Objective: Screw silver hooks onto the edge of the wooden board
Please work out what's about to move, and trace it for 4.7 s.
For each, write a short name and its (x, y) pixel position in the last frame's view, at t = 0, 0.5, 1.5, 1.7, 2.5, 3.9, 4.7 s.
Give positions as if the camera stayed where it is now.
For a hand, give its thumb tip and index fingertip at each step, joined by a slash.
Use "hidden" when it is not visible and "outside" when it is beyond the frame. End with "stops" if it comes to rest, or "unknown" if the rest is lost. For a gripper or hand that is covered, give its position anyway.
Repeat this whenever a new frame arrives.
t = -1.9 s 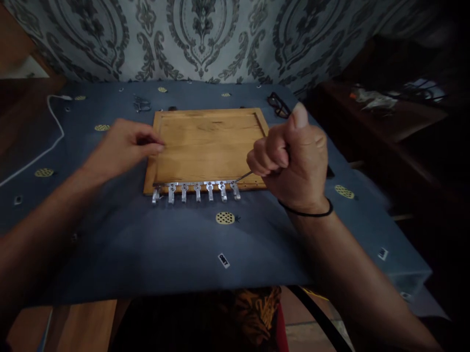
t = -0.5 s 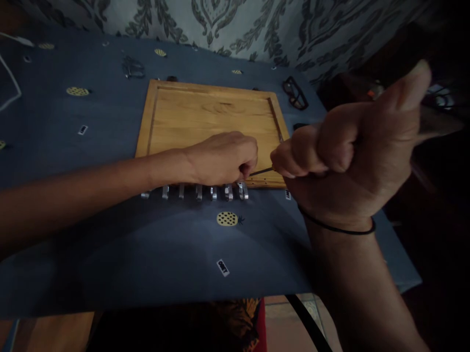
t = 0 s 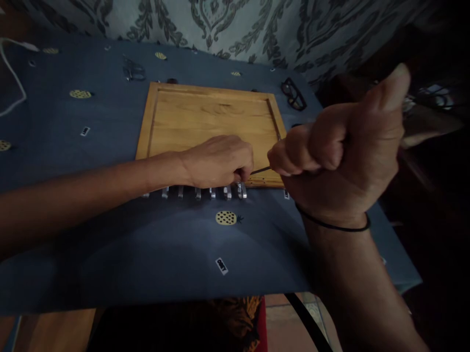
yellow and black screwdriver: (267, 168) (269, 170) (267, 169) (266, 169) (273, 168) (271, 169) (288, 165)
left hand: (236, 175)/(243, 186) (240, 170)/(242, 170) (243, 198)/(229, 182) (244, 198)/(230, 184) (243, 197)/(228, 185) stops

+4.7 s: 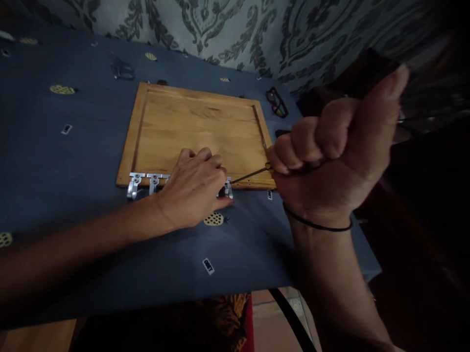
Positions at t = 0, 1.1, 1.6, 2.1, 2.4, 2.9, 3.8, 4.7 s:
yellow and black screwdriver: (268, 167) (263, 147) (252, 155) (250, 154) (251, 154) (253, 155) (264, 155) (261, 151)
right hand: (362, 25)/(341, 160) (294, 103)/(275, 99) (266, 123)/(278, 115) (271, 120)/(273, 120) (278, 119)/(272, 104) (268, 134)/(271, 114) (284, 127)/(292, 124) (279, 109)/(287, 125)

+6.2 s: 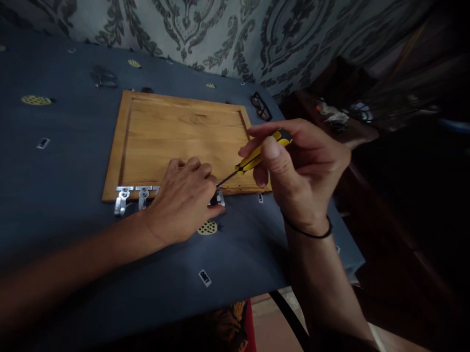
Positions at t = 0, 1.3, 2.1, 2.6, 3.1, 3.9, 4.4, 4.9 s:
yellow and black screwdriver: (251, 161) (260, 165) (248, 165) (248, 157) (245, 164) (264, 161) (292, 161) (278, 162)
right hand: (256, 144)/(248, 131) (289, 131)/(269, 126) (261, 140)/(250, 135) (264, 128)/(256, 129) (253, 147)/(253, 132) (250, 156)/(257, 163) (291, 143)/(277, 162) (273, 145)/(268, 158)

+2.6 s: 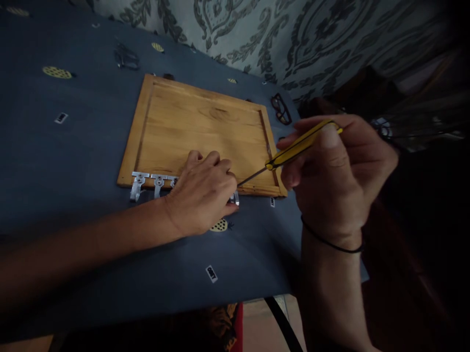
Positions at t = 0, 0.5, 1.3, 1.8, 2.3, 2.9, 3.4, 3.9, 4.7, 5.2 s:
yellow and black screwdriver: (285, 155) (284, 163) (310, 161) (347, 164) (326, 164) (336, 174) (350, 166) (326, 161) outside (317, 147)
left hand: (234, 203)/(222, 192) (234, 205)/(222, 192) (230, 201)/(224, 187) (229, 199)/(228, 188) stops
right hand: (315, 125)/(300, 125) (300, 144)/(300, 128) (305, 152)/(296, 163) (367, 142)/(322, 164) (337, 143)/(309, 159) (371, 168)/(308, 178) (374, 171)/(320, 166) (311, 153)/(325, 173) unknown

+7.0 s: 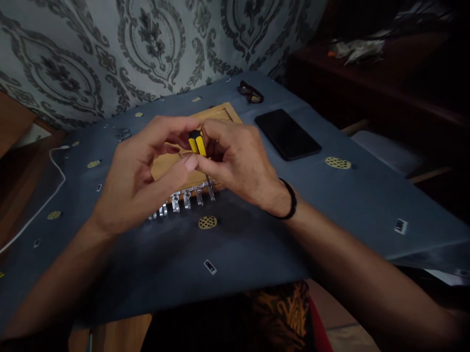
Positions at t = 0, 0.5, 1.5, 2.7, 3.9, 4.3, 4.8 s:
yellow and black screwdriver: (201, 151) (199, 159) (188, 167) (190, 167) (204, 172) (204, 166) (206, 169)
left hand: (196, 155)/(207, 127) (197, 138)/(205, 139) (187, 141)/(195, 146) (200, 147)/(204, 147) (232, 90)/(226, 139) (205, 89)/(204, 119) (213, 103)/(214, 126)
right hand: (180, 152)/(209, 157) (185, 171)/(203, 152) (196, 198)/(214, 204) (191, 199)/(215, 208) (198, 199)/(216, 209) (205, 198)/(215, 208) (205, 198)/(216, 208)

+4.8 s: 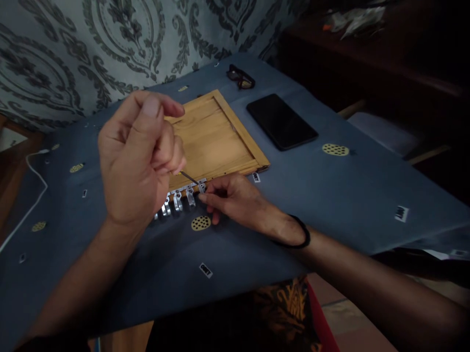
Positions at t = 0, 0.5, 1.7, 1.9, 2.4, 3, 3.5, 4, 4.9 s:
yellow and black screwdriver: (184, 174) (188, 175) (199, 175) (182, 166) (185, 170) (187, 171) (183, 162) (199, 174) (188, 176)
left hand: (181, 89)/(187, 119) (182, 91)/(188, 127) (216, 99)/(229, 109) (167, 83)/(184, 96) (170, 94)/(190, 105) (184, 93)/(193, 109) (187, 92)/(207, 107) (231, 70)/(235, 117) (146, 38)/(193, 110)

